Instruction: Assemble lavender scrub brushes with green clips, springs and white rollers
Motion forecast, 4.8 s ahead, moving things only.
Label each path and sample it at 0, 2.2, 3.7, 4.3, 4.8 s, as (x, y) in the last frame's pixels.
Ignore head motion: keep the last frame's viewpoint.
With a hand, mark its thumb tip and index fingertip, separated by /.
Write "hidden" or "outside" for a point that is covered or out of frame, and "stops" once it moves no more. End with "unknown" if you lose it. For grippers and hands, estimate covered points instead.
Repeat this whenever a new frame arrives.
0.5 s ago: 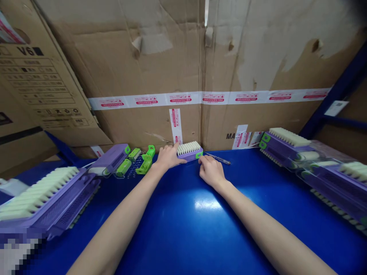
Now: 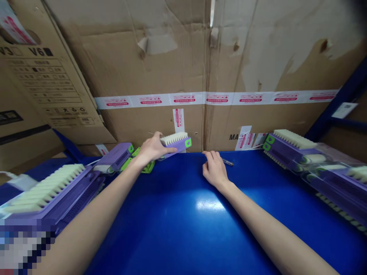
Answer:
lavender scrub brush with green clip: (174, 144) hidden (108, 153) stops
lavender scrub brush body: (47, 196) (101, 159) (192, 162) (191, 165) (195, 165)
green U-shaped clip: (147, 167) (147, 167) (151, 164) (196, 155) (208, 153)
left hand: (177, 150)/(163, 136) (127, 166)/(113, 137) (152, 171)/(153, 163) (184, 162)/(186, 166) (209, 165)/(204, 163)
right hand: (208, 163)/(202, 154) (206, 164)/(200, 156) (211, 153)/(209, 149) (205, 156)/(203, 151) (211, 148)/(203, 150)

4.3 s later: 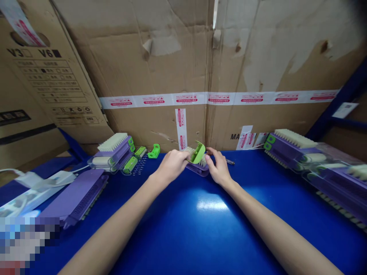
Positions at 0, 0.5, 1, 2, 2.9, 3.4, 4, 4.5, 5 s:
lavender scrub brush body: (194, 163) (198, 164) (195, 159) (196, 155) (198, 162) (192, 168) (190, 169) (190, 164) (184, 161)
green U-shaped clip: (198, 154) (211, 151) (218, 154) (212, 155) hidden hidden hidden (197, 173) (194, 155)
left hand: (187, 160)/(189, 164) (211, 164)/(206, 162) (204, 168)/(198, 151) (208, 166)/(199, 145) (203, 168)/(207, 153) (207, 172)/(195, 160) (202, 177)/(197, 161) (190, 176)/(190, 155) (180, 166)/(184, 155)
right hand: (207, 155)/(205, 150) (213, 147)/(206, 148) (221, 150)/(214, 151) (215, 151)/(210, 153) (209, 153)/(206, 152) (207, 153)/(200, 156) (202, 163)/(196, 154) (197, 169)/(195, 152) (200, 168)/(189, 162)

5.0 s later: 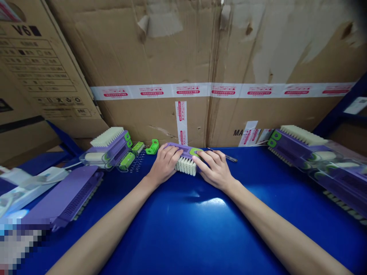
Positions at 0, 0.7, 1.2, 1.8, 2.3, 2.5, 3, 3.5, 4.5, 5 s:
lavender scrub brush body: (185, 158) (185, 158) (186, 161) (188, 160) (187, 159) (189, 155) stops
green U-shaped clip: (196, 152) (195, 151) (195, 161) (197, 171) (201, 163) (202, 159) (205, 159) (203, 160) hidden hidden
left hand: (180, 163)/(184, 152) (181, 163)/(185, 151) (184, 168)/(185, 151) (186, 170)/(178, 145) (182, 157)/(174, 147) (180, 157)/(173, 147) (184, 165)/(179, 153) (181, 162)/(177, 153) (131, 154)/(128, 152) unknown
right hand: (201, 166)/(190, 160) (201, 165)/(190, 154) (199, 169)/(195, 149) (197, 174)/(198, 147) (197, 164)/(198, 148) (198, 158)/(201, 146) (203, 155)/(207, 144) (207, 157)/(204, 148) (203, 157)/(200, 149) (203, 157)/(200, 149)

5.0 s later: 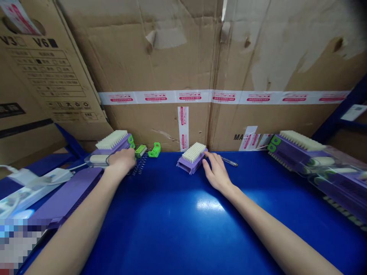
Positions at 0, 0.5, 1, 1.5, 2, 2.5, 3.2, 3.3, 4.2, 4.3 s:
metal coil spring: (136, 167) (136, 167) (136, 167) (136, 167) (136, 167) (141, 159) (147, 146) (164, 151) (210, 163) (209, 160)
right hand: (204, 160)/(201, 153) (204, 160)/(201, 153) (202, 163)/(200, 154) (200, 165)/(197, 156) (201, 165)/(197, 156) (201, 165)/(197, 156) (201, 166)/(200, 149) (199, 169)/(203, 148) (215, 159)/(216, 144) (212, 159)/(215, 145)

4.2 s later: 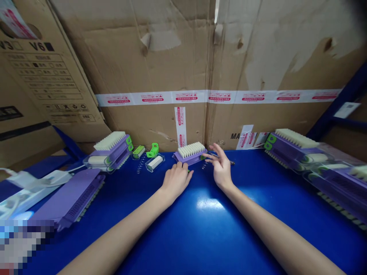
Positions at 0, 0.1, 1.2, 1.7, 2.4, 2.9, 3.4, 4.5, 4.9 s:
flat green slotted plate: hidden hidden (194, 173) (194, 175) (195, 172) (191, 164) (194, 164) (194, 164) (194, 161)
metal coil spring: (207, 162) (206, 159) (217, 153) (219, 154) (222, 158) (217, 165) (218, 164) (219, 160) (214, 169)
left hand: (192, 171)/(186, 170) (190, 168)/(185, 166) (202, 166)/(199, 166) (203, 167)/(202, 168) (201, 167)/(196, 161) (196, 162)/(194, 158) (196, 161)/(195, 159) (201, 168)/(199, 159) (197, 167)/(199, 155)
right hand: (212, 158)/(213, 144) (209, 158)/(212, 144) (202, 156)/(204, 154) (202, 160)/(202, 161) (200, 161)/(202, 160) (196, 168)/(198, 163) (198, 166)/(199, 162) (201, 164)/(202, 161) (198, 168)/(196, 163)

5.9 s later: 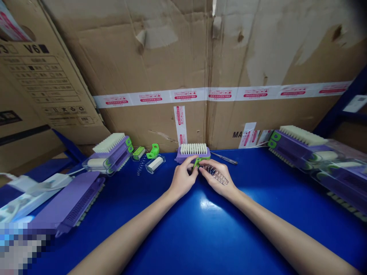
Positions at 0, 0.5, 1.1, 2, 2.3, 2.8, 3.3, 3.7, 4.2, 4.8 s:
right hand: (201, 168)/(197, 165) (198, 171)/(195, 164) (200, 170)/(196, 164) (199, 169)/(196, 171) (198, 171)/(194, 172) (197, 171)/(194, 168) (198, 169)/(196, 167) stops

